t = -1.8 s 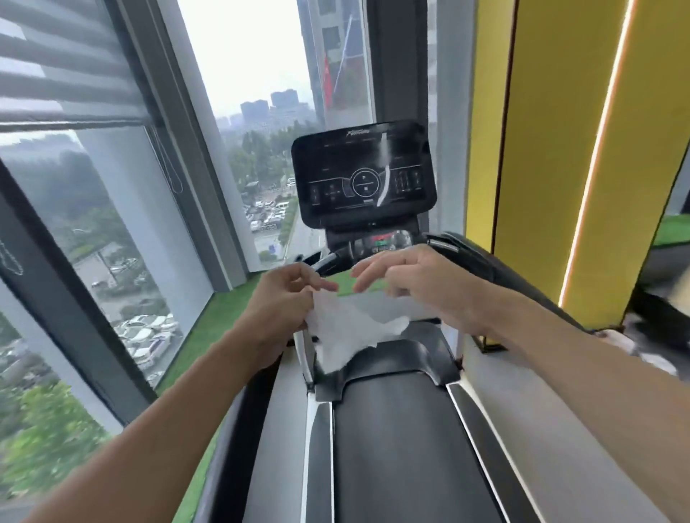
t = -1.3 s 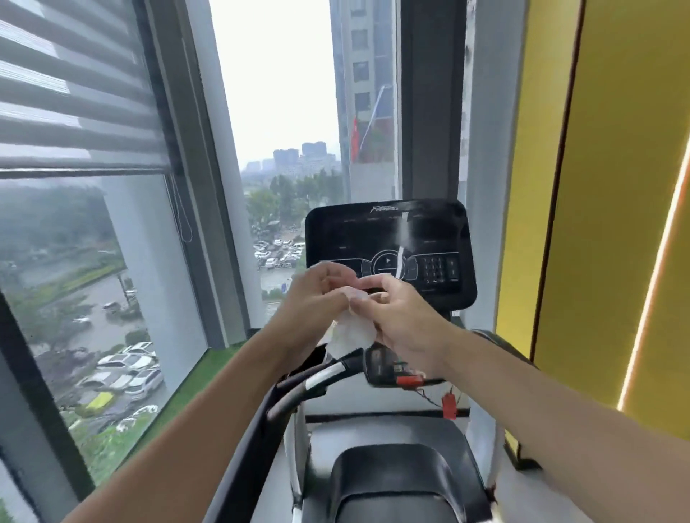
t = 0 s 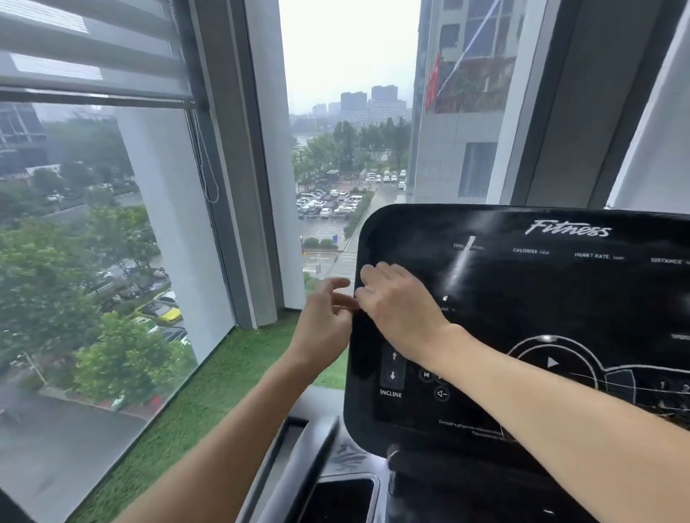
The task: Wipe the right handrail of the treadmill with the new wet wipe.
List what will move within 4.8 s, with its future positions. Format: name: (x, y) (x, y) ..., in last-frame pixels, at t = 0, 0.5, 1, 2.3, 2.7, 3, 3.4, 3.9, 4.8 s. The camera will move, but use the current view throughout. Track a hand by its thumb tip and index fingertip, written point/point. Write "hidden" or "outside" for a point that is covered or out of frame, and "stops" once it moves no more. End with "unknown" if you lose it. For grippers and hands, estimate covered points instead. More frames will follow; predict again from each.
white wet wipe: hidden hidden (385, 225) (457, 225) (544, 211) (600, 215) (632, 242) outside outside
left hand: (337, 312)/(346, 282) (339, 289)/(356, 260) (345, 270)/(359, 248) (432, 226)/(454, 184) (474, 226)/(497, 191) (505, 230)/(534, 197) (583, 234)/(614, 200) (681, 244)/outside outside
right hand: (385, 305)/(375, 310) (377, 288)/(375, 299) (398, 234)/(392, 235) (481, 247)/(466, 235) (567, 234)/(545, 220) (619, 239)/(596, 225) (667, 262)/(643, 251) outside outside

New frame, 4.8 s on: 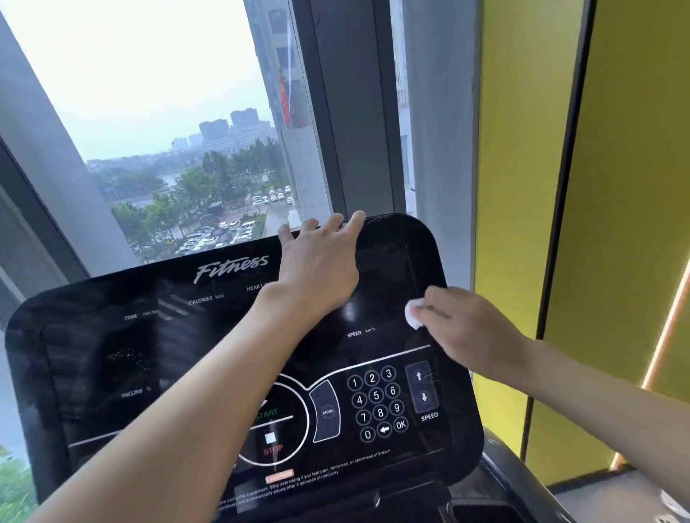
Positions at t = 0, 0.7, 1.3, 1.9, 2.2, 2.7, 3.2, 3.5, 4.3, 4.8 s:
white wet wipe: (414, 313) (388, 252) (364, 249) (347, 297) (320, 266) (307, 295) (254, 297) (251, 286) (169, 310) (160, 374)
left hand: (335, 259)/(359, 210) (258, 271)/(284, 217) (237, 276)/(248, 226) (208, 276)/(217, 227) (203, 279)/(217, 232) (178, 285)/(196, 236) (107, 319)/(134, 266) (79, 317)/(97, 260) (62, 323)/(81, 265) (41, 332)/(61, 271)
right hand: (446, 307)/(428, 321) (417, 255)/(400, 251) (381, 264)/(365, 252) (361, 314)/(345, 303) (331, 285)/(314, 270) (322, 305)/(307, 299) (273, 305)/(256, 300) (269, 301)/(251, 289) (188, 319)/(172, 312) (179, 375)/(164, 375)

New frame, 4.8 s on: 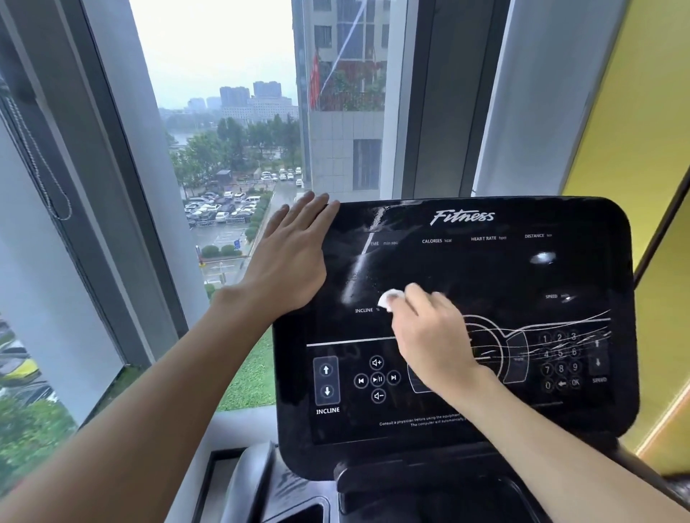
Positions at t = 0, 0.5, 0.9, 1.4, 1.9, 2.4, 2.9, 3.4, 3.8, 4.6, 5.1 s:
white wet wipe: (389, 299) (385, 263) (347, 258) (306, 245) (405, 263) (414, 246) (352, 224) (381, 270) (567, 367) outside hidden
left hand: (303, 242)/(330, 190) (298, 245)/(326, 193) (281, 247)/(320, 194) (274, 257)/(316, 199) (279, 260)/(318, 199) (289, 255)/(321, 192) (307, 257)/(331, 196) (351, 252)/(369, 226) (546, 346)/(575, 362) outside unknown
right hand: (411, 303)/(392, 301) (401, 267)/(384, 264) (371, 258)/(352, 259) (328, 250)/(313, 250) (415, 275)/(400, 263) (423, 262)/(410, 249) (371, 238)/(349, 226) (388, 270)/(374, 270) (564, 361)/(547, 363) outside unknown

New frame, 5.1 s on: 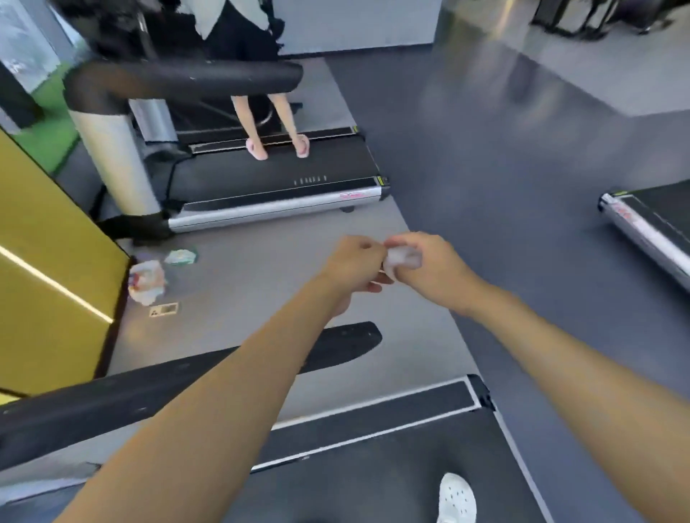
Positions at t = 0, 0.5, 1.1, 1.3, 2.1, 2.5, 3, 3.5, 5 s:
white wet wipe: (401, 259) (451, 216) (317, 140) (254, 152) (36, 275) outside outside outside outside
left hand: (379, 257)/(392, 261) (439, 220)/(444, 221) (306, 145)/(311, 152) (245, 157)/(252, 160) (11, 282)/(23, 284) outside outside outside outside
right hand: (394, 268)/(382, 246) (450, 221)/(434, 211) (317, 144)/(309, 146) (252, 157)/(247, 162) (25, 281)/(23, 291) outside outside outside outside

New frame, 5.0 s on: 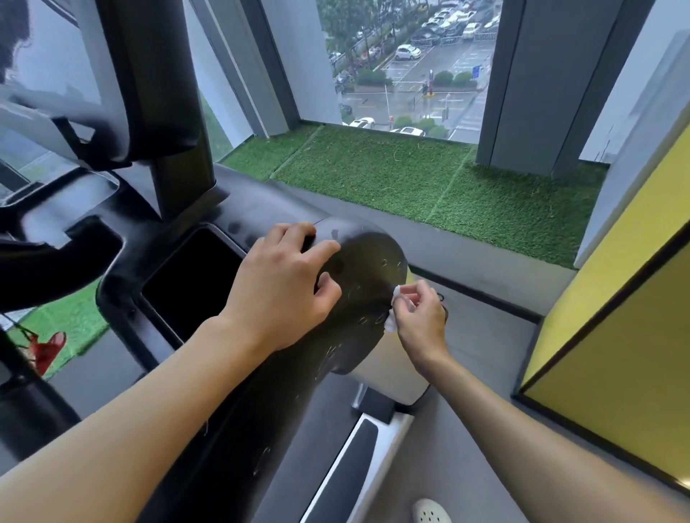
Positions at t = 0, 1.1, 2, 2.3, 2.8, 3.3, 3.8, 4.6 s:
white wet wipe: (397, 306) (351, 376) (341, 371) (366, 351) (376, 335) (370, 336) (387, 324) (400, 288)
right hand: (401, 293)/(398, 295) (364, 361)/(365, 365) (358, 351)/(355, 357) (377, 332)/(372, 336) (393, 319)/(383, 318) (385, 316)/(381, 321) (384, 319)/(381, 320) (402, 283)/(401, 280)

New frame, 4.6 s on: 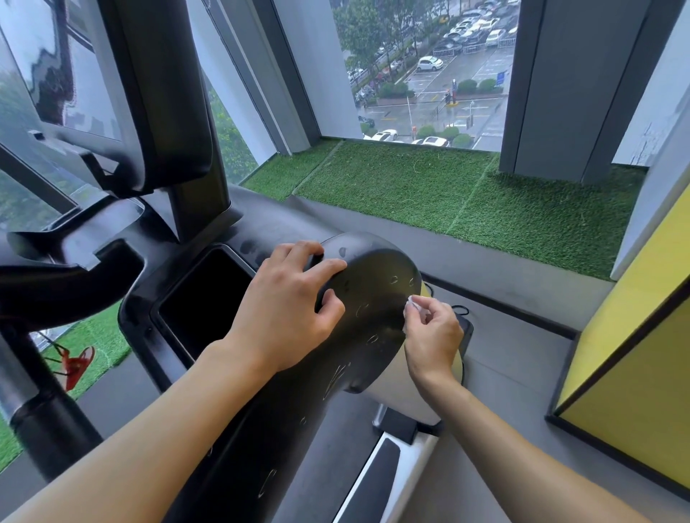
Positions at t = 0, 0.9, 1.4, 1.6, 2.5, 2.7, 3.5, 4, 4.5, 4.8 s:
white wet wipe: (413, 305) (413, 282) (424, 262) (416, 248) (406, 245) (408, 245) (412, 289) (404, 320) (386, 355) (380, 368)
right hand: (414, 300)/(414, 297) (416, 275)/(412, 272) (422, 268)/(412, 261) (417, 259)/(403, 254) (407, 244)/(393, 242) (412, 246)/(395, 245) (409, 284)/(403, 279) (402, 310)/(402, 308) (384, 347)/(383, 348) (381, 359)/(381, 359)

